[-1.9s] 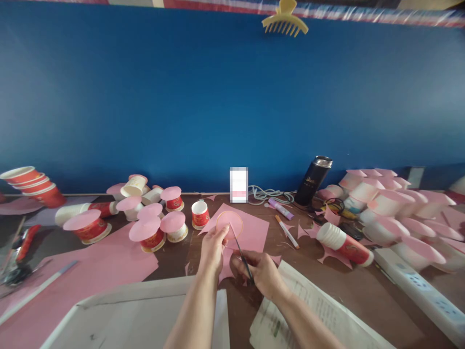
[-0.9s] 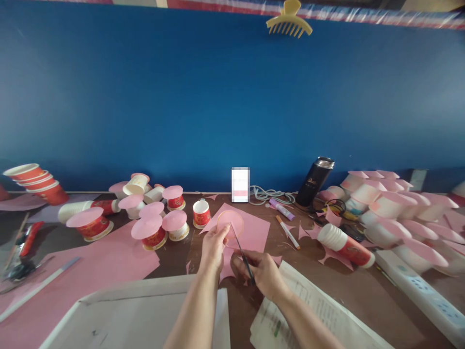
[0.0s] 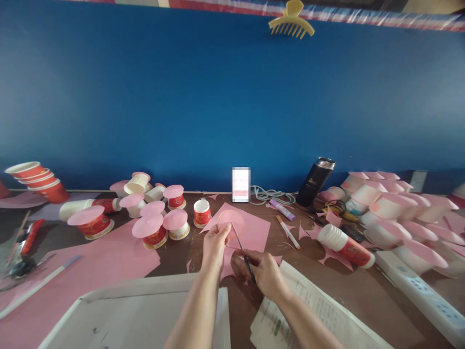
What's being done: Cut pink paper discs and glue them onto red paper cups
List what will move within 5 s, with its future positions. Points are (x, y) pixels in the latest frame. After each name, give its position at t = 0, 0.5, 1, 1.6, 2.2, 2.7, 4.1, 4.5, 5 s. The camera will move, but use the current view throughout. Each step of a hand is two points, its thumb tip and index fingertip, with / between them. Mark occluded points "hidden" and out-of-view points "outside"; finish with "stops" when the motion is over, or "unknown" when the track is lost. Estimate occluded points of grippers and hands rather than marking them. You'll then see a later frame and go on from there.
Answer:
black-handled scissors: (246, 259) (244, 261) (243, 261) (265, 243) (282, 236) (283, 260) stops
left hand: (230, 224)/(228, 231) (229, 225)/(226, 235) (230, 225)/(227, 231) (226, 222)/(221, 230) (230, 224)/(226, 228) (233, 227)/(227, 232) (251, 247)/(252, 249) (252, 243)/(246, 250) (246, 244)/(246, 250)
right hand: (239, 258)/(244, 274) (241, 264)/(239, 271) (242, 264)/(239, 269) (261, 247)/(268, 247) (278, 237)/(277, 231) (279, 238)/(277, 235) (256, 243)/(257, 238) (281, 216)/(279, 221) (281, 211)/(286, 211)

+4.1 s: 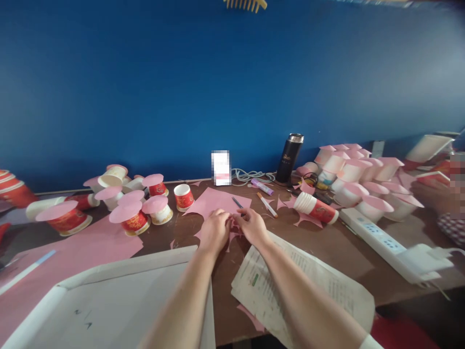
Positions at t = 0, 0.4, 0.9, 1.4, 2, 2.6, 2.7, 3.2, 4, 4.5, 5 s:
purple and white glue stick: (262, 186) (262, 186) (260, 184) (253, 174) (240, 196) (240, 201) (241, 202) (282, 189) (250, 207) (248, 206) (244, 205)
purple glue cap: hidden hidden hidden (252, 162) (228, 188) (219, 202) (223, 206) (221, 208) (230, 247) stops
left hand: (231, 218)/(233, 221) (232, 215)/(227, 224) (227, 218)/(228, 224) (229, 217)/(229, 220) (236, 219)/(231, 211) (226, 203)/(223, 196) (229, 205)/(229, 202) (225, 205)/(225, 220) (238, 257)/(240, 244) (230, 225)/(233, 219) (230, 217)/(230, 225)
right hand: (235, 215)/(237, 211) (256, 187)/(254, 192) (260, 187)/(265, 186) (250, 179)/(251, 186) (246, 198)/(241, 196) (245, 200)/(243, 200) (245, 200)/(244, 204) (273, 181)/(272, 194) (248, 202)/(248, 212) (245, 201)/(246, 209) (241, 201)/(242, 212)

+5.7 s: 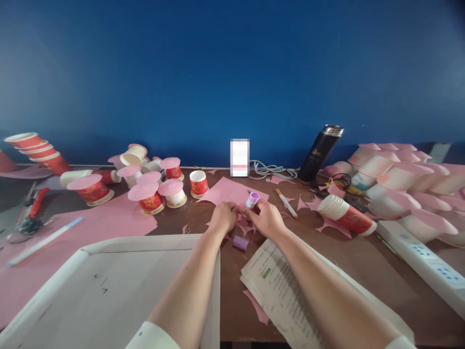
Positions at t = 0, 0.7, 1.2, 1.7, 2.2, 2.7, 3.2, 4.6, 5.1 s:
purple and white glue stick: (252, 200) (245, 202) (247, 207) (257, 199) (246, 201) (255, 202) (279, 193) (270, 197) (266, 200)
purple glue cap: (240, 242) (240, 242) (240, 242) (240, 242) (240, 242) (240, 242) (240, 242) (239, 209) (238, 205)
left hand: (236, 208)/(240, 215) (237, 208)/(240, 214) (235, 208)/(238, 217) (237, 207)/(238, 216) (237, 207)/(239, 215) (237, 208)/(239, 216) (242, 203)/(241, 212) (243, 214)/(243, 207) (243, 210)/(242, 204)
right hand: (243, 207)/(250, 212) (241, 209)/(249, 211) (244, 216)/(251, 217) (246, 205)/(255, 210) (239, 210)/(248, 212) (245, 209)/(255, 216) (271, 189)/(275, 204) (263, 197)/(258, 200) (257, 201)/(255, 200)

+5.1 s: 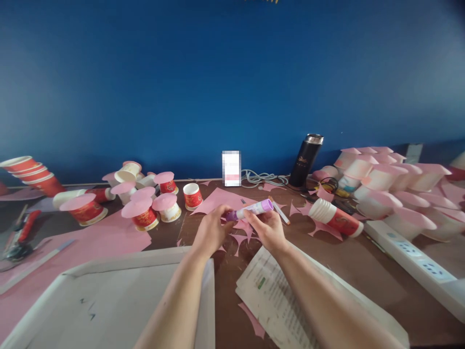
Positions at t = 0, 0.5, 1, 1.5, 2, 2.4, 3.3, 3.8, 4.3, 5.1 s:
purple and white glue stick: (255, 209) (259, 208) (255, 209) (255, 209) (271, 201) (249, 210) (250, 209) (251, 210) (255, 207) (259, 205)
purple glue cap: (230, 215) (226, 206) (231, 213) (232, 214) (221, 216) (227, 215) (231, 217) (230, 218) (220, 218) (211, 209)
left hand: (234, 220)/(234, 214) (232, 210)/(228, 202) (234, 218)/(235, 211) (233, 219)/(236, 212) (222, 220)/(221, 214) (228, 219)/(231, 213) (232, 221)/(235, 212) (231, 222)/(235, 213) (220, 221)/(218, 217) (203, 190)/(186, 170)
right hand: (246, 210)/(245, 210) (251, 208)/(247, 210) (244, 212)/(243, 209) (243, 212)/(244, 211) (261, 197)/(262, 192) (242, 213)/(240, 209) (241, 213)/(241, 215) (241, 213)/(243, 218) (246, 208)/(245, 210) (252, 205)/(249, 208)

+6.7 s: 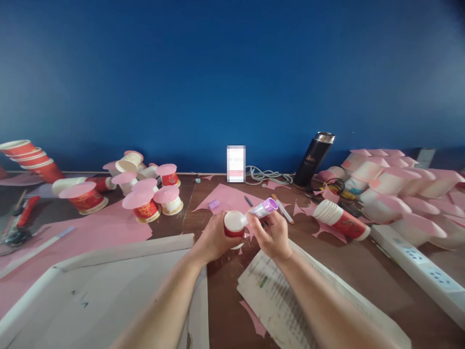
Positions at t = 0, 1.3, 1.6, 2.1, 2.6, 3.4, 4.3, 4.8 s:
purple and white glue stick: (260, 210) (261, 206) (260, 208) (265, 206) (269, 204) (269, 205) (261, 209) (261, 211)
left hand: (243, 236)/(236, 220) (245, 239)/(237, 217) (245, 240)/(240, 217) (248, 244)/(234, 210) (246, 243)/(234, 207) (247, 245)/(234, 208) (246, 239)/(235, 219) (248, 242)/(234, 216)
right hand: (250, 215)/(251, 218) (251, 208)/(254, 213) (251, 210)/(252, 214) (255, 208)/(256, 213) (258, 205)/(258, 210) (258, 205)/(258, 210) (250, 211)/(252, 216) (253, 211)/(253, 215)

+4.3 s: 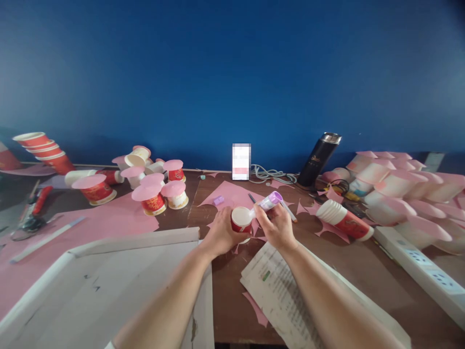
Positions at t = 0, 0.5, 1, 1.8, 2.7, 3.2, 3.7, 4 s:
left hand: (250, 234)/(239, 215) (252, 237)/(239, 211) (252, 242)/(238, 204) (252, 238)/(238, 211) (250, 235)/(240, 214) (252, 234)/(237, 212) (249, 232)/(242, 212) (253, 234)/(238, 211)

